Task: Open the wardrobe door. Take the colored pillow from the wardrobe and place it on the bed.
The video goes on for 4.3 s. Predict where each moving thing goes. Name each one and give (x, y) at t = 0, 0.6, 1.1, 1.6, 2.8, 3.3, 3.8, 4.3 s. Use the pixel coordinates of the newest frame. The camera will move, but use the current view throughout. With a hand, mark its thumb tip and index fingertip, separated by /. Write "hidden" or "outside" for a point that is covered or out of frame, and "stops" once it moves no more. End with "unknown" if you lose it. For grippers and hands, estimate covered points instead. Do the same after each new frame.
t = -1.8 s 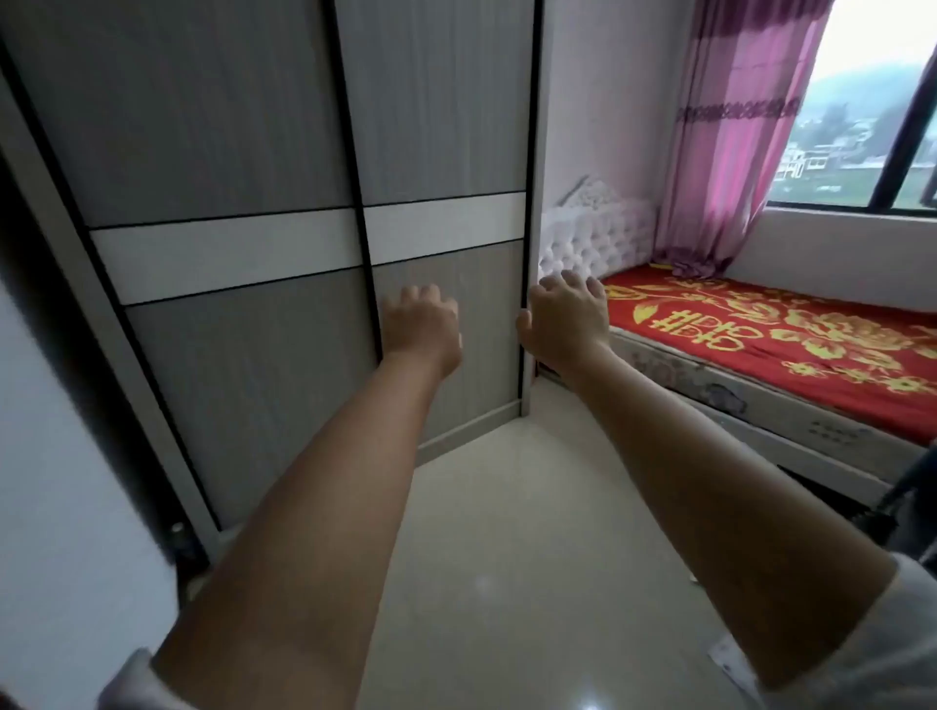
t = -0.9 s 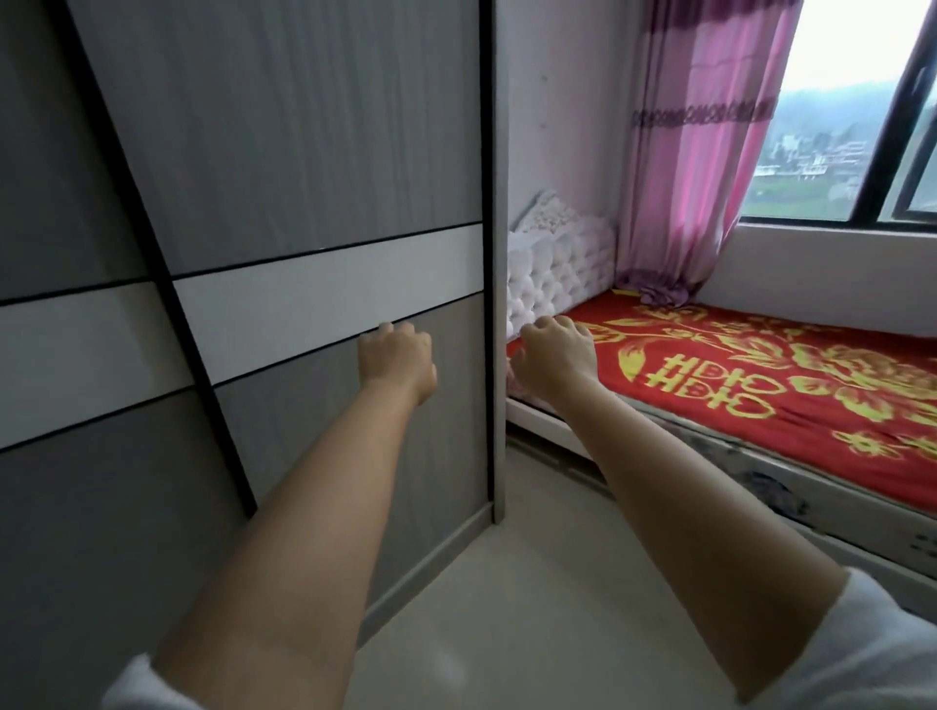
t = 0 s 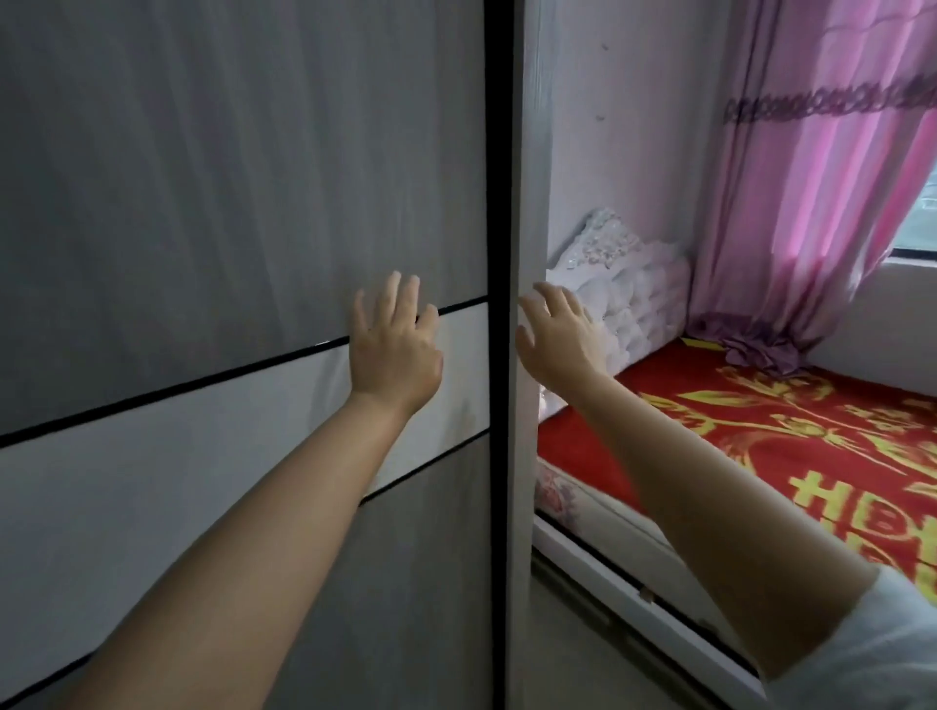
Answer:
gray sliding wardrobe door with white stripe: (249, 300) (262, 300) (113, 303) outside hidden hidden outside hidden
left hand: (414, 346)/(412, 317) (408, 273)/(372, 232) (324, 278)/(291, 226) (33, 332)/outside unknown
right hand: (527, 326)/(529, 300) (516, 273)/(506, 237) (392, 294)/(375, 263) (185, 347)/(173, 287) unknown

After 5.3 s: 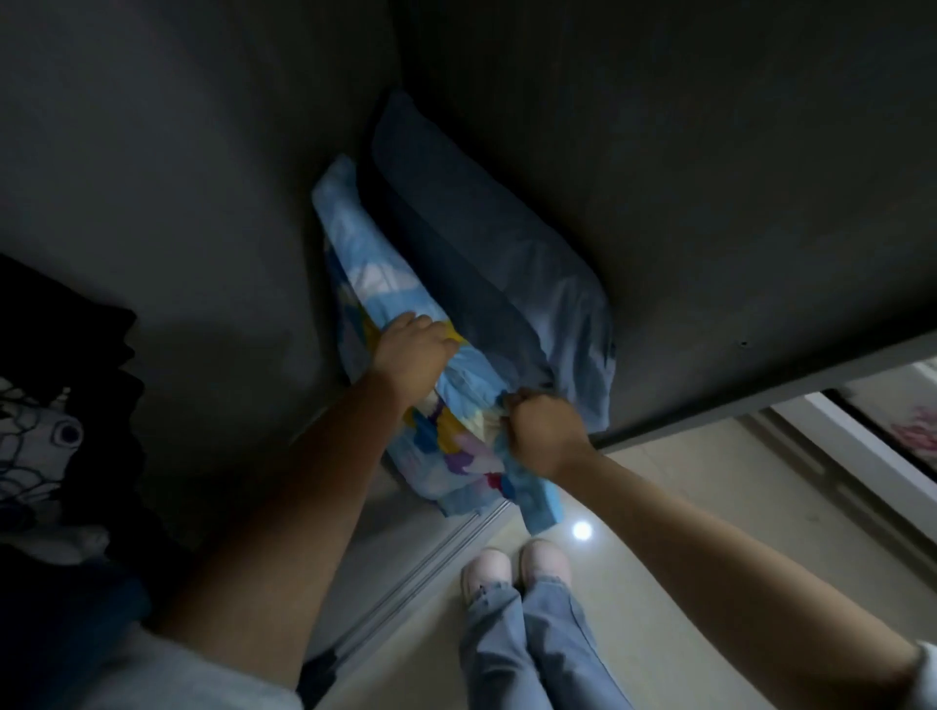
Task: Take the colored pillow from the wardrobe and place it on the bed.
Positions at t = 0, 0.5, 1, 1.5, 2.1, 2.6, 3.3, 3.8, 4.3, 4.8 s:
multicolored patterned pillow: (425, 373) (482, 545) outside outside outside (876, 153) (797, 217) (836, 150) outside outside
left hand: (437, 356)/(445, 351) (462, 680)/(489, 666) outside outside outside outside (779, 124)/(765, 124) outside outside outside
right hand: (508, 421)/(502, 398) (657, 648)/(642, 614) outside unknown

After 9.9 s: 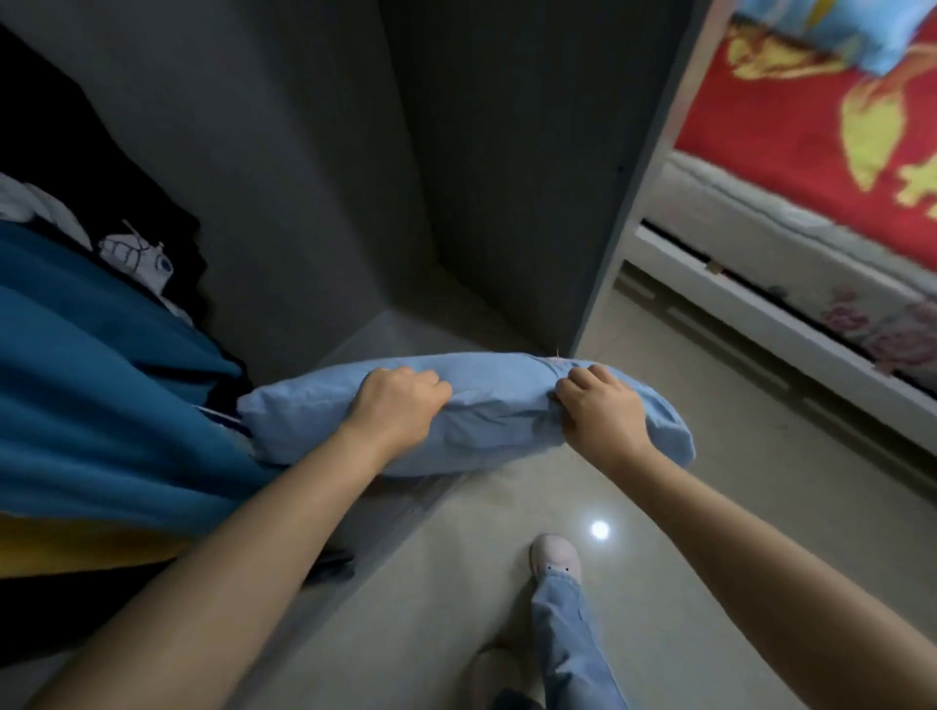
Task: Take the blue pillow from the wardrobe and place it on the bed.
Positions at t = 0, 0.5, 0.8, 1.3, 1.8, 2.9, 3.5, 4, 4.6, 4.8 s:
plain blue pillow: (468, 413) (819, 408) outside outside outside (757, 19) (735, 56) (743, 65) (775, 53) (775, 53)
left hand: (395, 440)/(407, 423) (849, 219)/(837, 211) outside outside outside outside (682, 47)/(672, 54) (675, 68)/(670, 72) outside outside
right hand: (571, 430)/(571, 418) outside outside outside outside (788, 30)/(791, 29) (766, 71)/(771, 69) (758, 100)/(755, 110) outside outside

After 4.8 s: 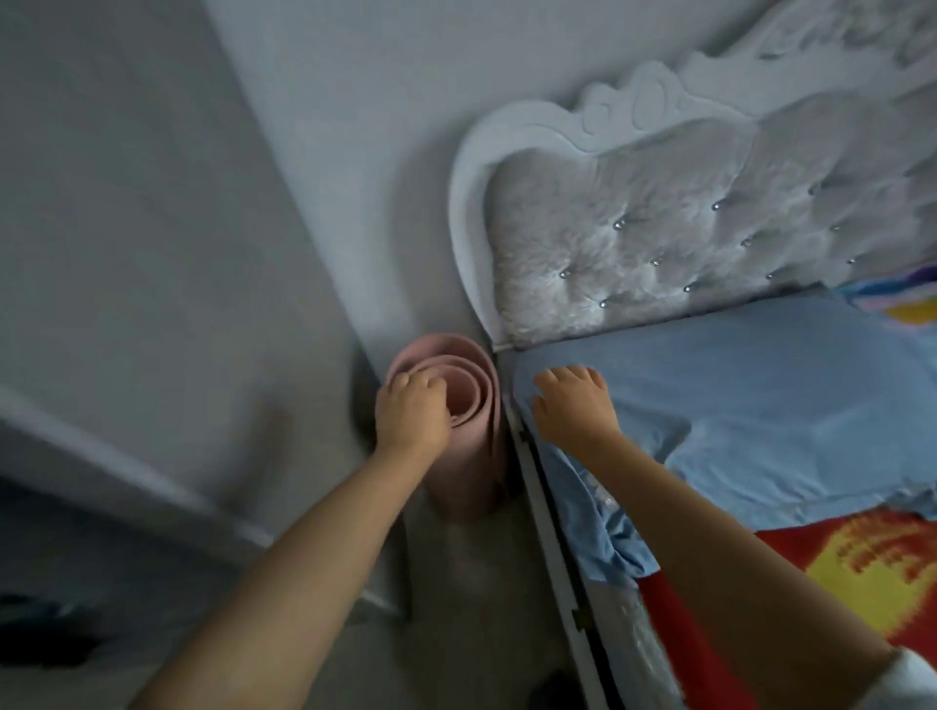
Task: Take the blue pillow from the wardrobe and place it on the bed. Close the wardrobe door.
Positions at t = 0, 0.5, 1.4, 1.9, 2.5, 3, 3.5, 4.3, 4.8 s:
left hand: (433, 395)/(436, 381) outside outside outside unknown
right hand: (539, 389)/(541, 378) outside/(8, 620) outside outside unknown

